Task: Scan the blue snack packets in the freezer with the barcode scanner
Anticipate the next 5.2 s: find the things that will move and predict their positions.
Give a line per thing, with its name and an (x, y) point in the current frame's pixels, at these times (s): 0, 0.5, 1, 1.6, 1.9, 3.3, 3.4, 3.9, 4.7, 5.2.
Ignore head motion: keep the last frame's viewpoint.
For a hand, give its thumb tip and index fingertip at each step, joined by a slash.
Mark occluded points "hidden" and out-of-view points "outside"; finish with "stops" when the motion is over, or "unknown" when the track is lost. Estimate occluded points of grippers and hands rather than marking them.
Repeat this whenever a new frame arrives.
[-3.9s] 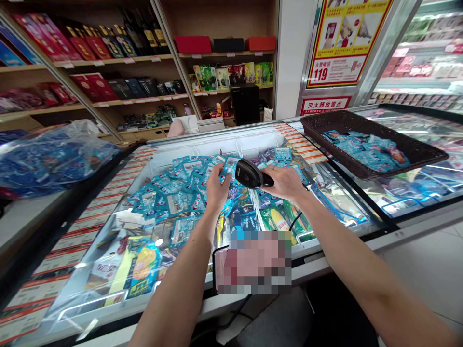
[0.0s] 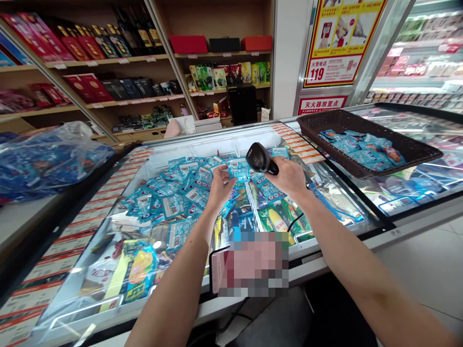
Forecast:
black barcode scanner: (260, 159) (253, 166) (248, 173) (248, 173) (248, 173) (261, 160) (264, 158) (269, 160) (264, 163) (264, 163)
blue snack packet: (238, 170) (232, 166) (229, 165) (229, 165) (230, 165) hidden hidden hidden hidden hidden
left hand: (236, 179)/(228, 168) (227, 174)/(224, 167) (228, 175)/(226, 170) (229, 175)/(226, 170) (229, 176)/(226, 171) (243, 184)/(247, 177) (244, 184)/(247, 182) (252, 190)/(258, 175) (249, 186)/(249, 184) (242, 183)/(249, 175)
right hand: (267, 171)/(270, 162) (263, 177)/(263, 168) (260, 182)/(259, 172) (260, 182)/(259, 173) (260, 182)/(259, 173) (269, 172)/(272, 163) (272, 170)/(275, 162) (275, 172)/(278, 163) (273, 174)/(274, 165) (273, 175)/(274, 166)

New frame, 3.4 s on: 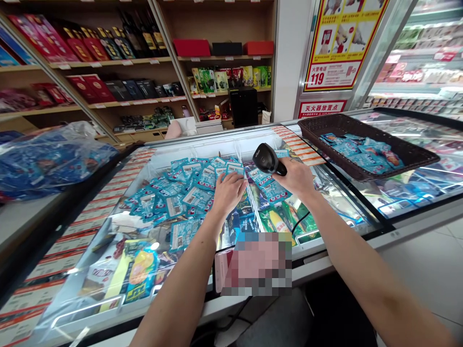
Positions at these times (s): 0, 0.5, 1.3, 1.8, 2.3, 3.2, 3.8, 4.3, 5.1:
black barcode scanner: (267, 160) (271, 161) (267, 165) (267, 165) (266, 166) (264, 168) (258, 175) (258, 176) (262, 171)
blue snack packet: hidden hidden (254, 181) (253, 182) (250, 178) (239, 169) (238, 170) (237, 170) (233, 165)
left hand: (247, 185)/(250, 183) (255, 191)/(260, 176) (252, 187)/(252, 185) (245, 184)/(252, 176) (253, 191)/(244, 169) (234, 176)/(228, 169) (235, 176)/(229, 169) (235, 177)/(229, 170) (230, 175)/(223, 167)
right hand: (275, 172)/(278, 164) (277, 174)/(281, 165) (275, 176)/(276, 167) (275, 177)/(276, 168) (275, 177)/(275, 167) (273, 178)/(274, 168) (270, 185)/(268, 175) (270, 185)/(269, 175) (272, 181)/(271, 171)

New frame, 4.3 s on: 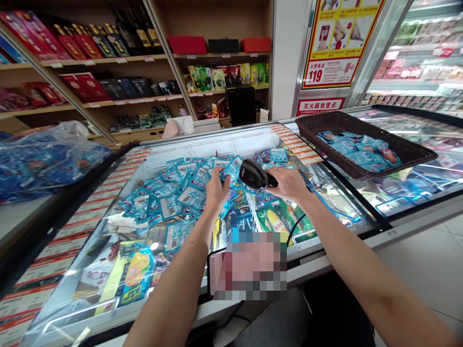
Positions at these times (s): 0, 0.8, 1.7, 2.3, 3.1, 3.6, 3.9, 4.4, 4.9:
black barcode scanner: (254, 175) (258, 171) (260, 169) (263, 166) (261, 167) (257, 171) stops
blue snack packet: (233, 170) (229, 165) (220, 168) hidden hidden hidden hidden hidden hidden
left hand: (230, 177)/(225, 169) (226, 175)/(218, 167) (235, 183)/(238, 180) (251, 190)/(247, 182) (234, 178)/(229, 168) stops
right hand: (266, 185)/(265, 174) (268, 181)/(267, 171) (270, 180)/(269, 169) (271, 178)/(272, 167) (270, 179)/(271, 169) (269, 182)/(267, 171) stops

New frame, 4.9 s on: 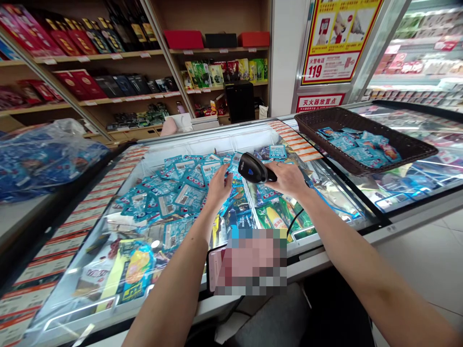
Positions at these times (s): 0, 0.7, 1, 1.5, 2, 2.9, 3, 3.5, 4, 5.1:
black barcode scanner: (253, 169) (264, 159) (268, 157) (269, 156) (271, 158) (267, 164) (266, 164) (257, 173) stops
blue snack packet: (234, 165) (238, 170) (238, 170) (240, 173) (240, 172) (241, 172) (241, 171) (235, 167) stops
left hand: (233, 174)/(230, 163) (227, 175)/(231, 161) (247, 186)/(255, 173) (252, 190)/(255, 184) (259, 193)/(254, 173) (243, 179)/(234, 167) (242, 178)/(233, 166) (236, 173)/(228, 161) (235, 173)/(232, 167) (236, 174)/(231, 164)
right hand: (265, 179)/(264, 168) (272, 171)/(274, 162) (276, 169)/(278, 161) (276, 168)/(280, 159) (278, 170)/(281, 163) (276, 175)/(277, 165) (275, 176)/(275, 166) (269, 183)/(268, 173) (266, 184)/(265, 174) (266, 185)/(264, 174)

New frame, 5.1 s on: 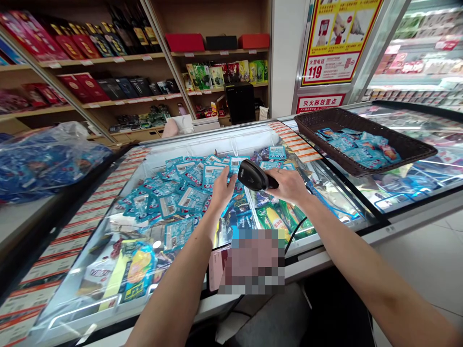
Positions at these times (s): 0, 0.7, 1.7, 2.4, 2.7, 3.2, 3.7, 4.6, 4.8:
black barcode scanner: (254, 176) (254, 176) (258, 174) (267, 166) (276, 162) (278, 163) (277, 168) (272, 176) (272, 177)
left hand: (236, 175)/(231, 165) (236, 176)/(235, 171) (237, 176)/(235, 176) (243, 182)/(247, 176) (248, 181)/(249, 174) (283, 185)/(264, 177) (264, 182)/(252, 162) (253, 176)/(243, 160) (253, 176)/(246, 161)
right hand: (265, 186)/(263, 175) (265, 186)/(264, 176) (269, 184)/(267, 174) (278, 178)/(278, 169) (288, 174)/(287, 165) (287, 177)/(289, 165) (288, 179)/(286, 167) (286, 187)/(283, 176) (285, 188)/(282, 177)

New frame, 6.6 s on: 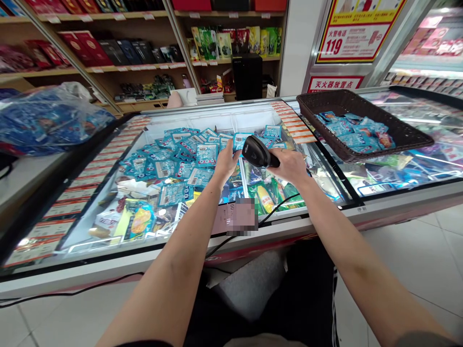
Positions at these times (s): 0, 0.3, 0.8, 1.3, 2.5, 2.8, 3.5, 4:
black barcode scanner: (258, 153) (255, 155) (269, 142) (278, 136) (275, 140) (273, 141) (266, 147) (263, 150)
blue snack packet: (241, 143) (240, 141) (236, 142) (230, 143) (230, 146) (230, 146) hidden hidden
blue snack packet: hidden hidden (270, 159) (270, 159) (261, 159) (257, 153) (242, 144) (241, 143)
left hand: (240, 151)/(234, 141) (239, 151)/(234, 140) (242, 148)/(229, 132) (241, 152)/(248, 149) (269, 167)/(255, 151) (262, 164)/(251, 147) (240, 152)/(235, 139) (240, 152)/(235, 138)
right hand: (268, 164)/(268, 154) (267, 166)/(266, 154) (275, 155)/(280, 145) (282, 150)/(287, 143) (278, 154)/(284, 146) (278, 155)/(284, 146) (273, 160)/(276, 150) (270, 162)/(274, 153)

